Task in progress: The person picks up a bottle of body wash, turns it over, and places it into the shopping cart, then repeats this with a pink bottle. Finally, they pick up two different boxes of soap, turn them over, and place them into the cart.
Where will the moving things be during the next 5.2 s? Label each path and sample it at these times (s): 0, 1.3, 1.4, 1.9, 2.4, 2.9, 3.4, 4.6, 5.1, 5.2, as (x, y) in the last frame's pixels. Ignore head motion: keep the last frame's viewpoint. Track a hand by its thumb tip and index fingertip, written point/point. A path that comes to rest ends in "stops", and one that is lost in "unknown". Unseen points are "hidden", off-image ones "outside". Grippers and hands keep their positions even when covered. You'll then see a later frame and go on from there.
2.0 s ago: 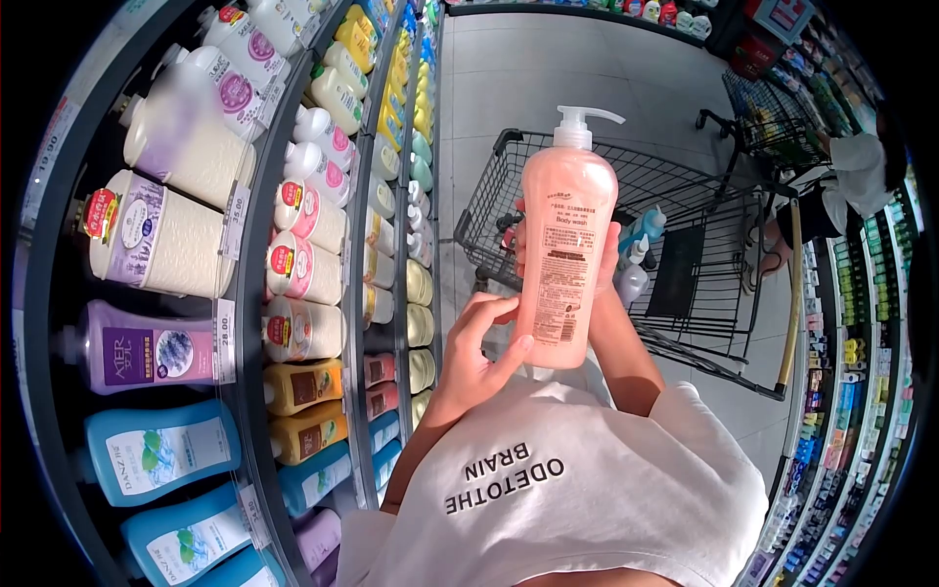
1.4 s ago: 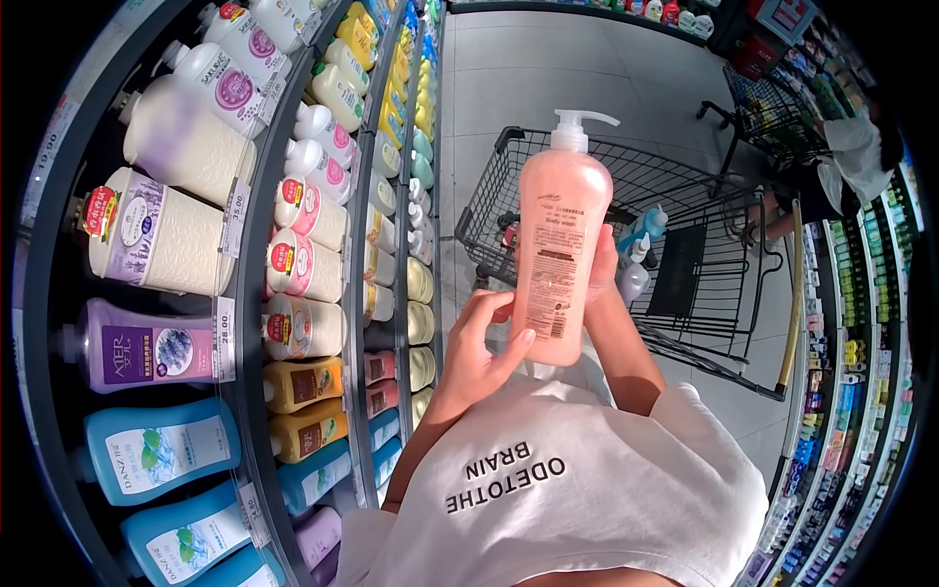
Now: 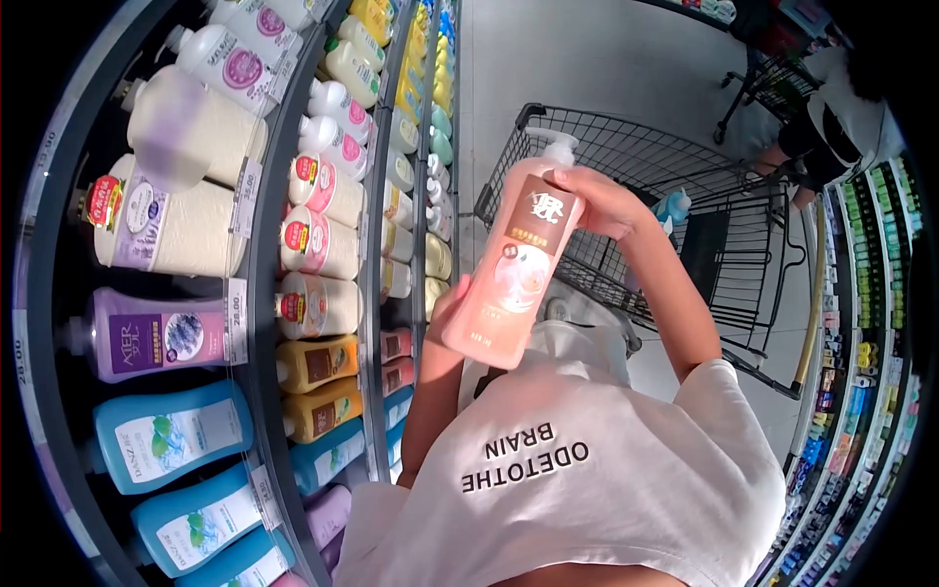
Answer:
pink pump bottle of body wash: (518, 261) (616, 214) (616, 221) (642, 191) (641, 203) (654, 206) stops
black wire shopping cart: (646, 235) (646, 235) (646, 235) (646, 235) (646, 235) (646, 235) (643, 231) (660, 235) (658, 211) (659, 207)
left hand: (457, 271)/(524, 280) (494, 270)/(508, 265) (495, 270)/(509, 264) (494, 287)/(502, 279) (510, 295)/(520, 289) (515, 303)/(524, 296) (512, 369)/(521, 359) (549, 421)/(554, 414) (564, 391)/(572, 384) (569, 380)/(576, 373)
right hand: (555, 168)/(534, 185) (623, 212)/(633, 208) (618, 218)/(631, 212) (639, 184)/(663, 191) (638, 198)/(656, 215) (625, 248)/(627, 253) (638, 290)/(648, 298) (641, 292)/(653, 291) (651, 261)/(661, 264) (653, 253)/(663, 256)

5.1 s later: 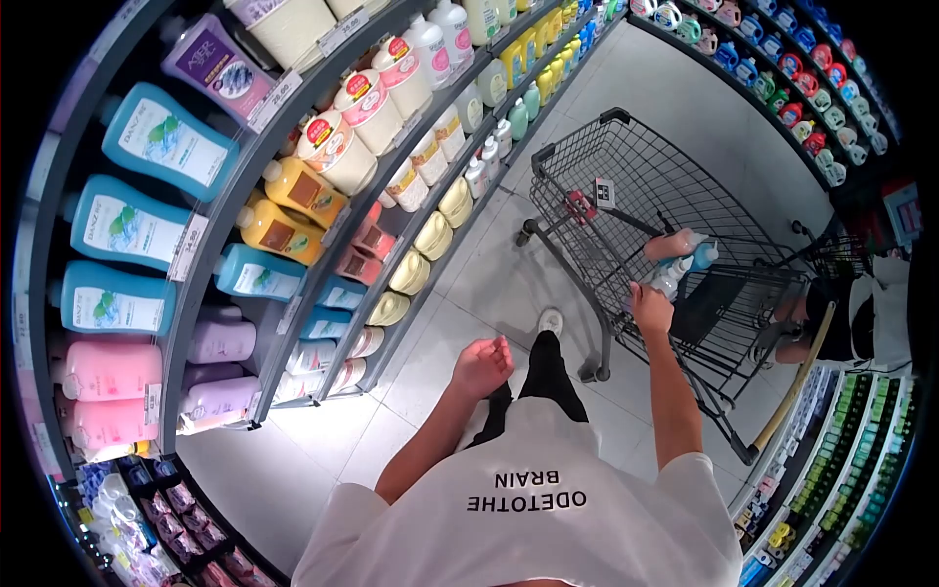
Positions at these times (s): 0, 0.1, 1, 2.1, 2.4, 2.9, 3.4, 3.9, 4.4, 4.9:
black wire shopping cart: (668, 264) (671, 262) (686, 215) (690, 160) (691, 147) (696, 119) (703, 97) (707, 83) (711, 73) (716, 68)
left hand: (489, 341)/(499, 339) (498, 333)/(508, 331) (627, 191)/(627, 214) (637, 130)/(637, 141) (642, 111)/(641, 120) (645, 83)/(643, 87) (653, 60)/(653, 63) (667, 49)/(667, 53) (676, 39)/(677, 44) (685, 33)/(685, 38)
right hand: (634, 285)/(643, 296) (641, 280)/(649, 291) (672, 232)/(679, 244) (673, 152)/(686, 161) (676, 130)/(688, 141) (680, 94)/(689, 108) (683, 65)/(692, 78) (690, 49)/(699, 63) (697, 41)/(707, 52) (705, 35)/(711, 45)

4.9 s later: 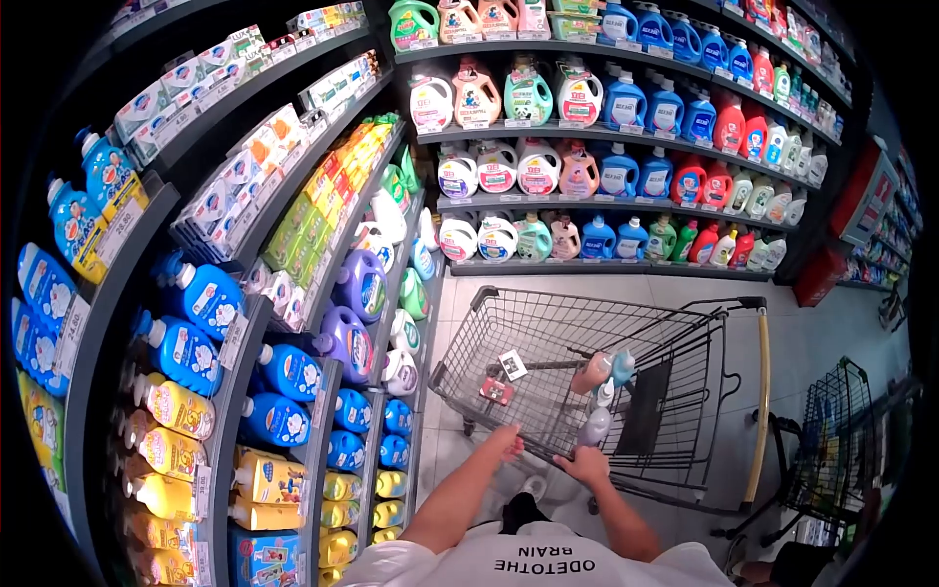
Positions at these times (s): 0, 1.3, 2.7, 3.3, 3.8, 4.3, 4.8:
black wire shopping cart: (594, 389) (591, 284) (599, 255) (604, 252) (589, 243) (545, 228) (545, 228)
left hand: (519, 423)/(521, 440) (547, 324)/(549, 341) (567, 295)/(570, 317) (549, 300)/(550, 317) (456, 353)/(459, 354) (425, 405)/(427, 404) (429, 414)/(431, 414)
right hand: (557, 459)/(575, 461) (580, 345)/(593, 348) (600, 319)/(613, 320) (609, 319)/(620, 317) (594, 304)/(603, 296) (378, 188)/(365, 164) (325, 177)/(308, 170)

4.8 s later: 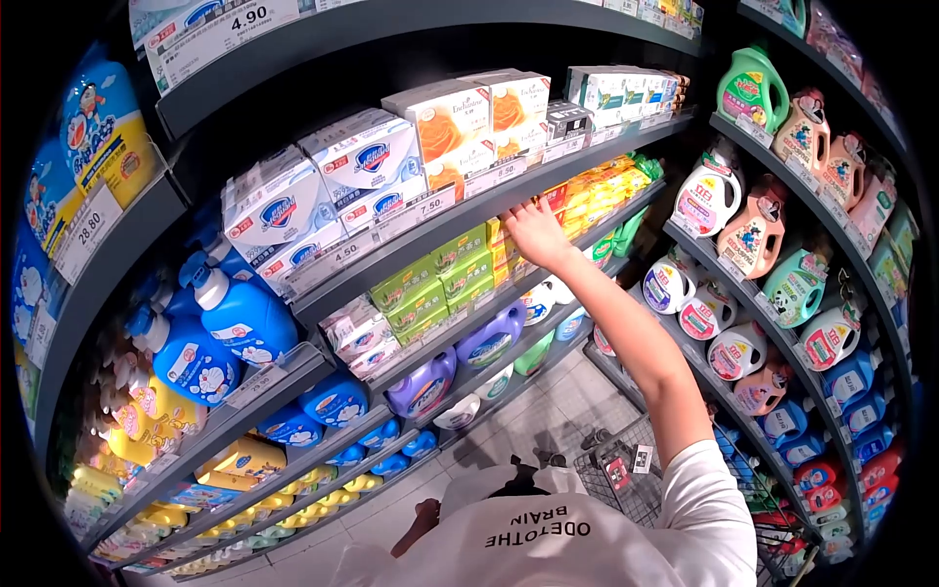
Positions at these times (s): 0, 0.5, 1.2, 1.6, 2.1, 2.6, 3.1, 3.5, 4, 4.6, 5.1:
yellow sulfur soap box: (508, 222) (507, 221) (576, 382) (576, 446) (571, 420) (567, 411) (587, 413) stops
left hand: (438, 497)/(439, 499) (429, 482)/(433, 484) (508, 433)/(512, 402) (569, 457)/(569, 389) (567, 440)/(555, 382) (574, 439)/(550, 373) (579, 447)/(562, 385) stops
right hand: (516, 227)/(501, 201) (516, 223)/(501, 207) (589, 370)/(580, 356) (585, 424)/(574, 412) (601, 416)/(593, 395) (576, 438)/(595, 385) (585, 444)/(592, 395) (616, 437)/(596, 380) (605, 438)/(595, 381) (607, 433)/(597, 379) (610, 430)/(597, 377)

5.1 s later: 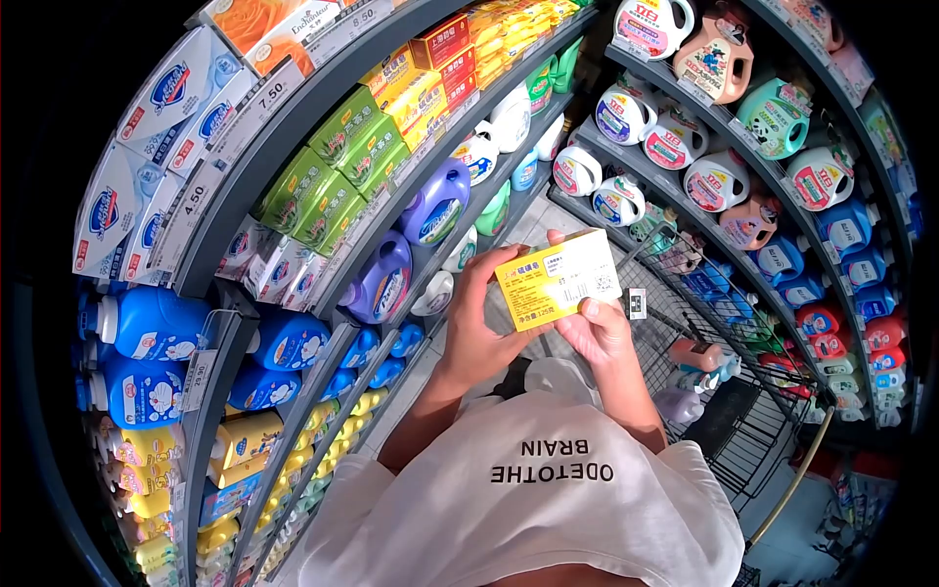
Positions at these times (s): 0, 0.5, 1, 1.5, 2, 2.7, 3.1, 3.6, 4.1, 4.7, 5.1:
right hand: (587, 306)/(556, 233) (589, 306)/(557, 234) (588, 308)/(556, 236) (588, 315)/(556, 239) (589, 324)/(561, 243) (594, 322)/(565, 239) (592, 321)/(566, 241) (592, 323)/(563, 243) (593, 323)/(565, 243) (602, 320)/(564, 244) (620, 306)/(573, 239)

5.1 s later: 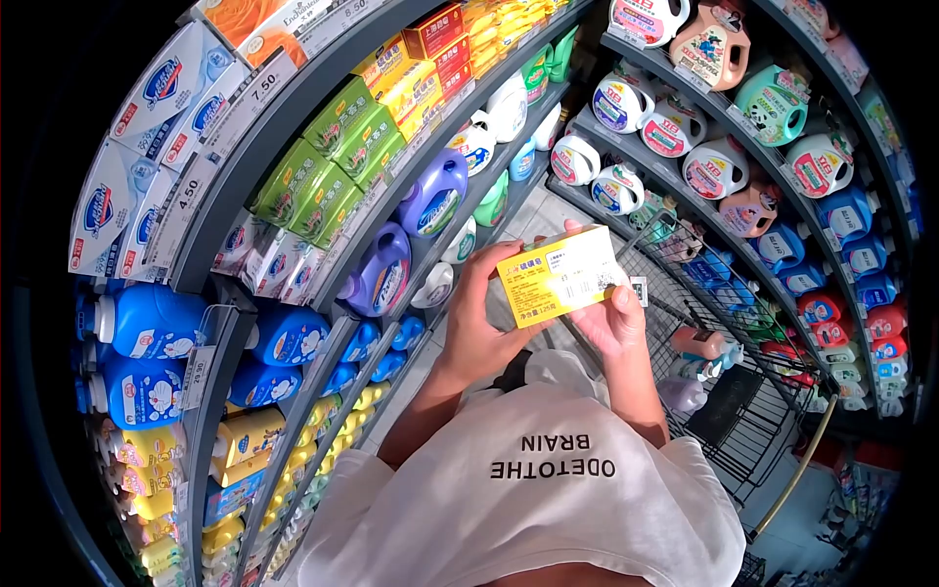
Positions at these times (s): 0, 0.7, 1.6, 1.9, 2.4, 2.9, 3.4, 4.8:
right hand: (622, 290)/(573, 224) (526, 341)/(579, 227) (641, 258)/(581, 223) (642, 261)/(588, 222) (643, 263)/(585, 222) stops

